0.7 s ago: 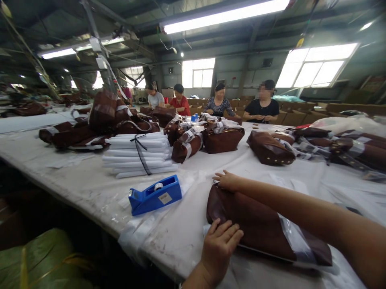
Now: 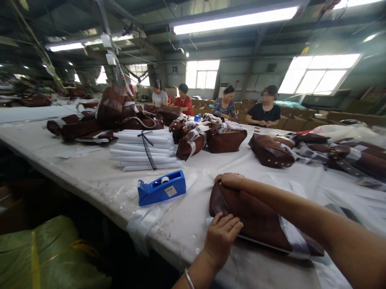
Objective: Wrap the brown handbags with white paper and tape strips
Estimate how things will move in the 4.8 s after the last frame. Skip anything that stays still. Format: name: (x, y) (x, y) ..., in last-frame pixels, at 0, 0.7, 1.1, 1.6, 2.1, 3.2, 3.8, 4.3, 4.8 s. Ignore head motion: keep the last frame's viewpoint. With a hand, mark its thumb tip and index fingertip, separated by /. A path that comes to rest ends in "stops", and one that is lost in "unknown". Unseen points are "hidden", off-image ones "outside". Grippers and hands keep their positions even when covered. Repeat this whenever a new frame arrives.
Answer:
translucent white wrapping strip: hidden (228, 179) (233, 187) (240, 190) (236, 203) (232, 207) stops
left hand: (238, 229)/(243, 224) (235, 228)/(243, 222) (232, 228)/(242, 223) (234, 231)/(242, 225) (232, 232)/(239, 225) (228, 230)/(239, 224) (232, 233)/(236, 227) (229, 230)/(239, 224) (227, 234)/(238, 228)

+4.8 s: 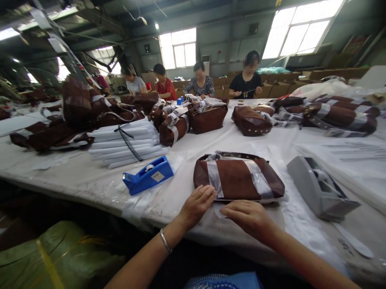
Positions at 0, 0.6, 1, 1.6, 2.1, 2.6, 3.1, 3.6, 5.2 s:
brown leather handbag: (238, 178) (240, 180) (240, 181) (237, 181) (227, 178) (227, 178) (228, 180) (237, 179) (227, 191)
left hand: (209, 200)/(218, 193) (213, 205)/(215, 194) (212, 198)/(218, 189) (213, 199)/(218, 188) (213, 199)/(219, 189) (213, 199)/(219, 189) (213, 198)/(219, 187) (212, 199)/(217, 189) (228, 177)/(228, 165)
right hand: (230, 214)/(220, 213) (213, 180)/(213, 181) (214, 179)/(215, 174) (289, 174)/(292, 162) (330, 183)/(331, 187) (356, 215)/(354, 215) (343, 227)/(326, 217) (216, 186)/(220, 186) (248, 186)/(246, 170)

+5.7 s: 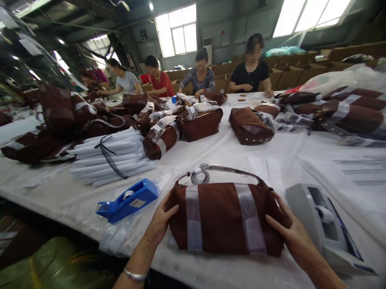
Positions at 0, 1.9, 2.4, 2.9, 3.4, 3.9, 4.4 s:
brown leather handbag: (224, 217) (334, 102) stops
brown leather handbag: (250, 126) (249, 128) (246, 143) (241, 163) (218, 221) (215, 217) (215, 212)
right hand: (267, 215)/(273, 195) (265, 118)/(260, 125) unknown

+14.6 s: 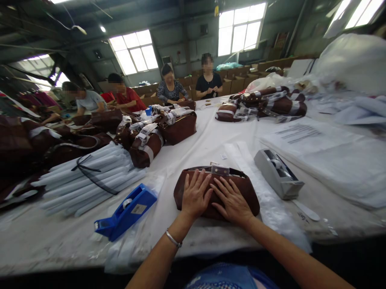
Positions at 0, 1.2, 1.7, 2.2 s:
left hand: (209, 192)/(210, 176) (213, 165)/(214, 146) unknown

